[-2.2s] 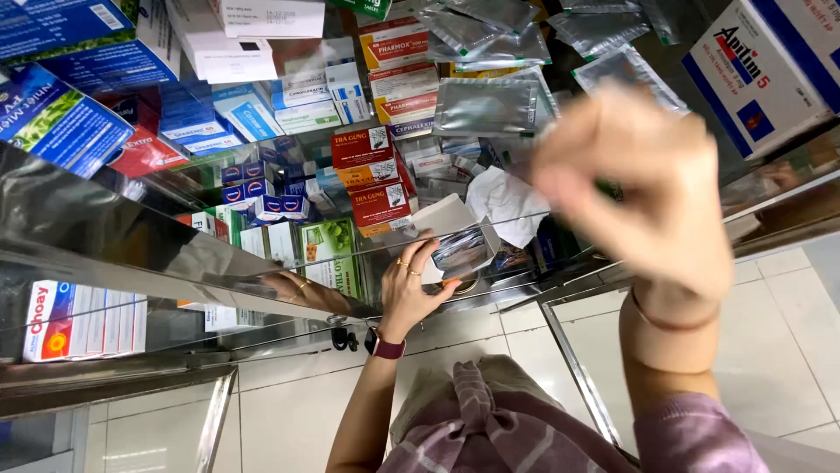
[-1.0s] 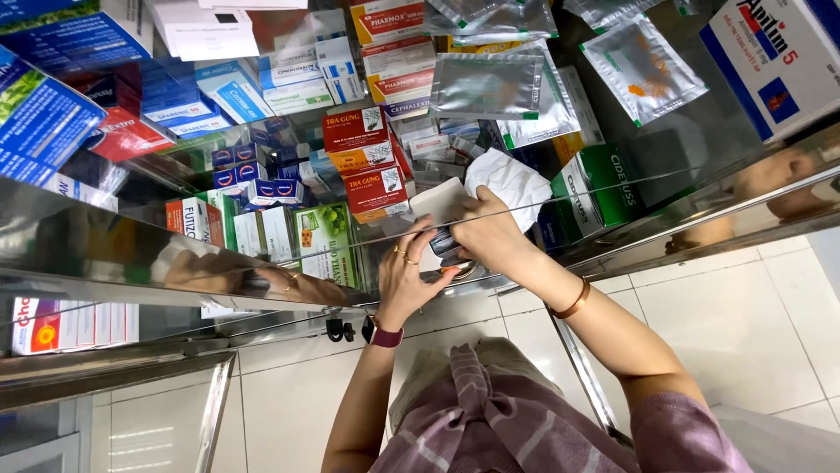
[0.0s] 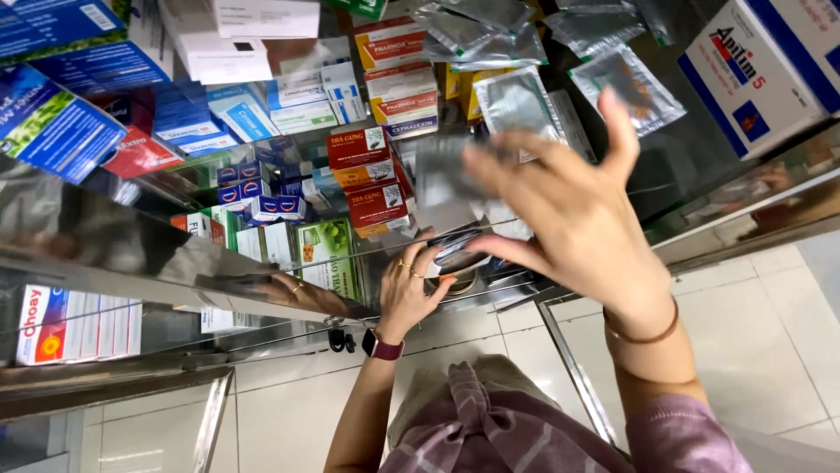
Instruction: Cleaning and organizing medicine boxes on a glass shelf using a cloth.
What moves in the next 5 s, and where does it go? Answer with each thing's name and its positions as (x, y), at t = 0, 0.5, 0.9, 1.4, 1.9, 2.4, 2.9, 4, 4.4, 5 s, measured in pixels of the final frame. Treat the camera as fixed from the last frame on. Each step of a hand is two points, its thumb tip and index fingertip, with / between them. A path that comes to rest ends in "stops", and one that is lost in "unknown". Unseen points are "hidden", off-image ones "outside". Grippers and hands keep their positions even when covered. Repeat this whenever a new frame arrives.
red ginger tea box: (455, 250) (450, 243) (448, 244) (446, 236) (450, 238) (448, 244) (450, 246) (453, 241) (439, 235) (443, 247)
silver foil sachet: (450, 177) (457, 251) (455, 255) (446, 255) hidden hidden hidden hidden hidden hidden
silver foil sachet: (517, 108) (517, 108) (517, 108) (517, 108) (503, 115) (457, 253) (459, 255) hidden hidden hidden
orange-stained foil sachet: (633, 89) (633, 89) (633, 89) (633, 89) (633, 89) (633, 89) (633, 89) (598, 104) (473, 245) (460, 225)
right hand: (467, 229)/(472, 144) (474, 245)/(472, 237) (482, 251)/(474, 246) (469, 255)/(467, 254) (473, 233)/(512, 140) (488, 247)/(484, 234) (487, 242)/(480, 238) (541, 204)/(623, 123) (488, 280)/(492, 276) (461, 248)/(471, 211)

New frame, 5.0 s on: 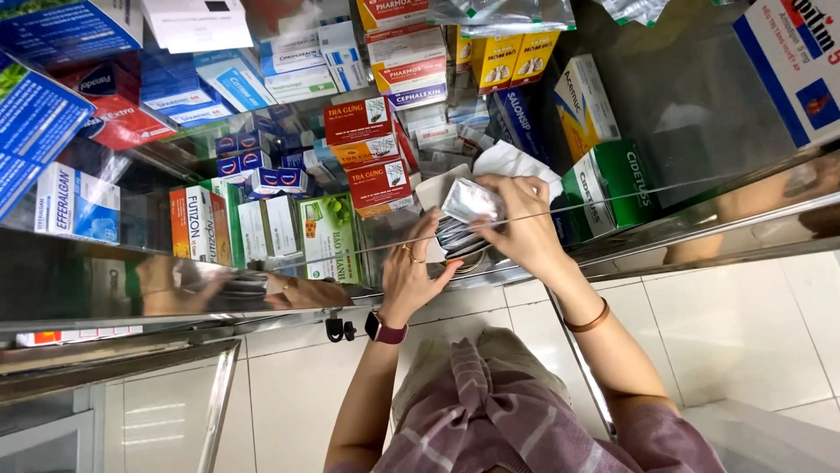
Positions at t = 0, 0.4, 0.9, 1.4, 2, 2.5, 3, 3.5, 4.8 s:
orange-stained foil sachet: (471, 204) (462, 232) hidden hidden hidden hidden hidden hidden hidden
left hand: (460, 262)/(433, 219) (461, 262)/(431, 217) (461, 264)/(432, 219) (459, 264)/(434, 220) (460, 265)/(437, 223) (459, 265)/(438, 224) (458, 265)/(438, 225) (458, 266)/(438, 225) (447, 256)/(404, 212)
right hand: (472, 228)/(483, 188) (475, 223)/(475, 219) (472, 241)/(460, 219) (484, 263)/(479, 238) (481, 264)/(478, 248) (481, 264)/(481, 251) (478, 264)/(472, 239) (469, 259)/(471, 240) (485, 241)/(492, 189)

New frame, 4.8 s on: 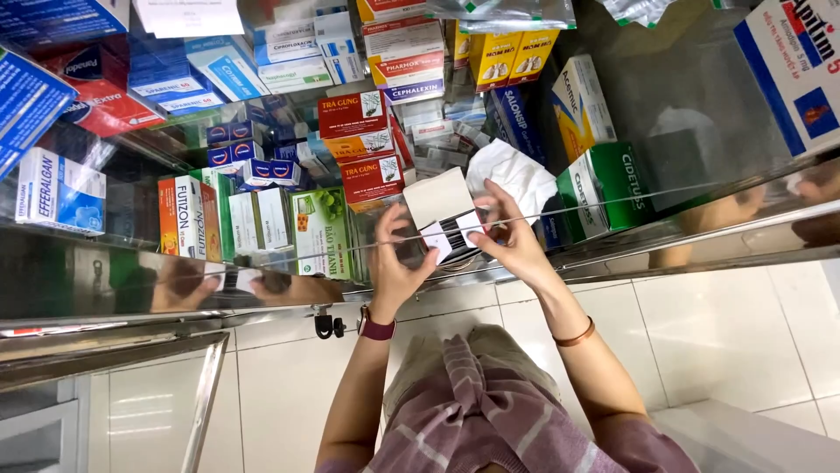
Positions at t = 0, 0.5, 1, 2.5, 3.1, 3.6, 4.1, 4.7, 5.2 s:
red ginger tea box: (449, 227) (456, 241) (452, 237) (461, 214) (362, 160) stops
orange and white tea box: hidden hidden hidden hidden hidden hidden hidden outside (576, 201)
left hand: (438, 250)/(395, 204) (430, 251)/(424, 218) (436, 260)/(430, 229) (441, 256)/(418, 233) (418, 233)/(383, 216) (417, 223)/(387, 205) (430, 216)/(403, 193) (434, 212)/(407, 186) (435, 216)/(414, 194)
right hand: (476, 235)/(485, 183) (483, 243)/(467, 232) (474, 251)/(465, 231) (470, 242)/(467, 212) (388, 200)/(375, 156) (563, 349)/(535, 256) unknown

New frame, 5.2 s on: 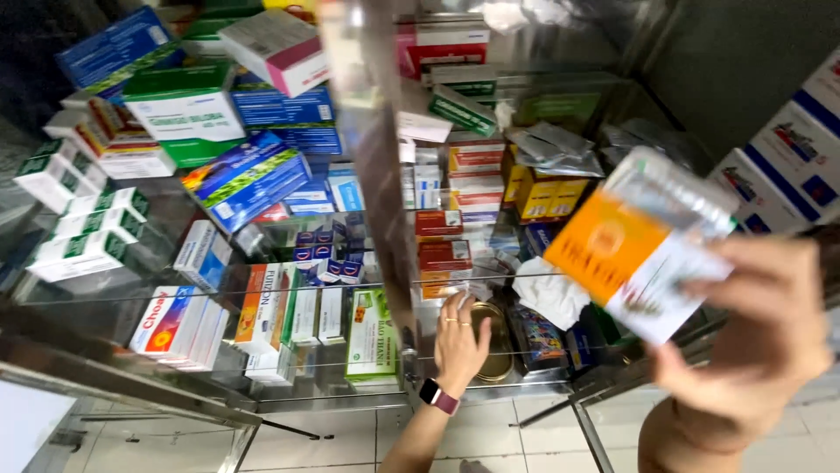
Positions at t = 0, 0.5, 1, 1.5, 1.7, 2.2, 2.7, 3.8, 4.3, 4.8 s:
orange and white tea box: (637, 250) (500, 330) (496, 326) (493, 325) (493, 327) (497, 336) (505, 333) (497, 339) (496, 335) (504, 331)
left hand: (485, 316)/(470, 296) (493, 359)/(475, 306) (482, 330)/(465, 301) (473, 330)/(464, 311) (460, 329)/(470, 329) (506, 359)/(492, 313) (512, 353)/(498, 312) (512, 353)/(492, 313) (510, 355)/(487, 312) (510, 353)/(485, 309)
right hand: (634, 336)/(685, 290) (529, 378)/(513, 361) (516, 360)/(510, 321) (509, 322)/(510, 302) (509, 324)/(508, 303) (532, 354)/(535, 330) (524, 171)/(561, 139) (518, 328)/(508, 319) (513, 323)/(509, 313) (542, 323)/(571, 270)

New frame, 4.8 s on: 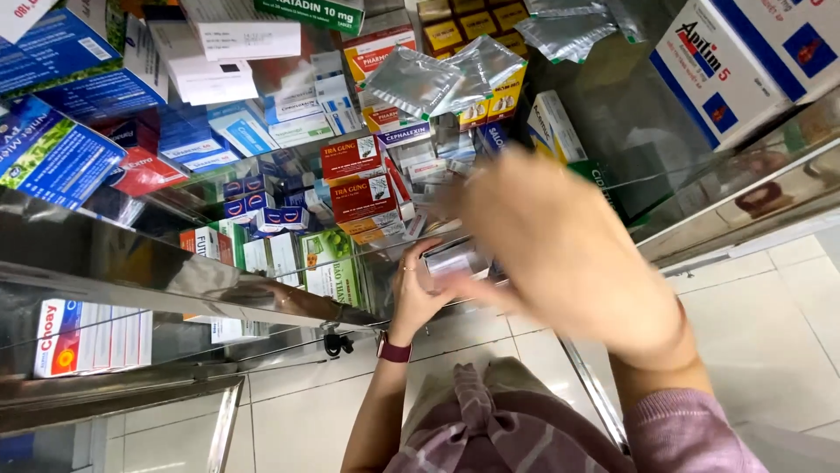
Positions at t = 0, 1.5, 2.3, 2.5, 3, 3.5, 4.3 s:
orange and white tea box: (453, 261) (442, 266) (449, 263) (437, 266) (443, 266) (437, 269) (450, 262)
silver foil sachet: (411, 81) (445, 260) hidden hidden hidden hidden hidden
silver foil sachet: (461, 83) (461, 83) (436, 134) (478, 254) (444, 250) (436, 266) hidden
silver foil sachet: (492, 62) (492, 62) (492, 62) (492, 62) (492, 62) (492, 62) (439, 81)
right hand: (437, 286)/(460, 215) (453, 252)/(442, 244) (436, 240)/(432, 150) (486, 289)/(488, 278) (459, 250)/(443, 215) (446, 258)/(433, 249) (432, 176)/(456, 62)

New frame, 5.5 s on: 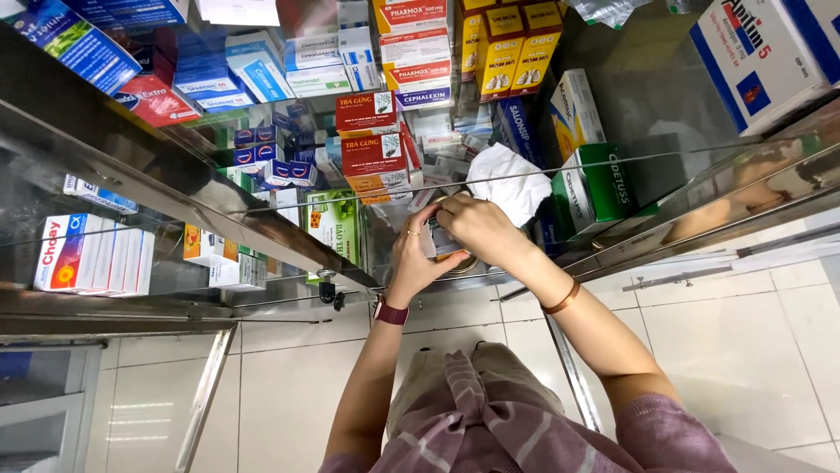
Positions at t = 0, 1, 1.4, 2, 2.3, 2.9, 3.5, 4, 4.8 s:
orange and white tea box: (445, 239) (460, 229) (457, 232) (445, 239) (441, 236) (459, 229) (454, 234) (445, 233) (457, 231)
silver foil sachet: hidden (545, 68) (524, 254) (448, 238) (443, 233) hidden hidden hidden hidden
silver foil sachet: hidden (506, 45) (506, 45) (506, 45) (506, 45) (471, 106) (455, 227) (446, 228) hidden
silver foil sachet: hidden (588, 12) (588, 12) (588, 12) (588, 12) (588, 12) (588, 12) (588, 12) (506, 206)
right hand: (455, 233)/(448, 218) (500, 152)/(519, 72) (519, 261)/(520, 232) (463, 240)/(448, 231) (463, 239)/(454, 225) (480, 184)/(471, 125) (470, 221)/(462, 210) (463, 247)/(465, 234) (513, 232)/(522, 215)

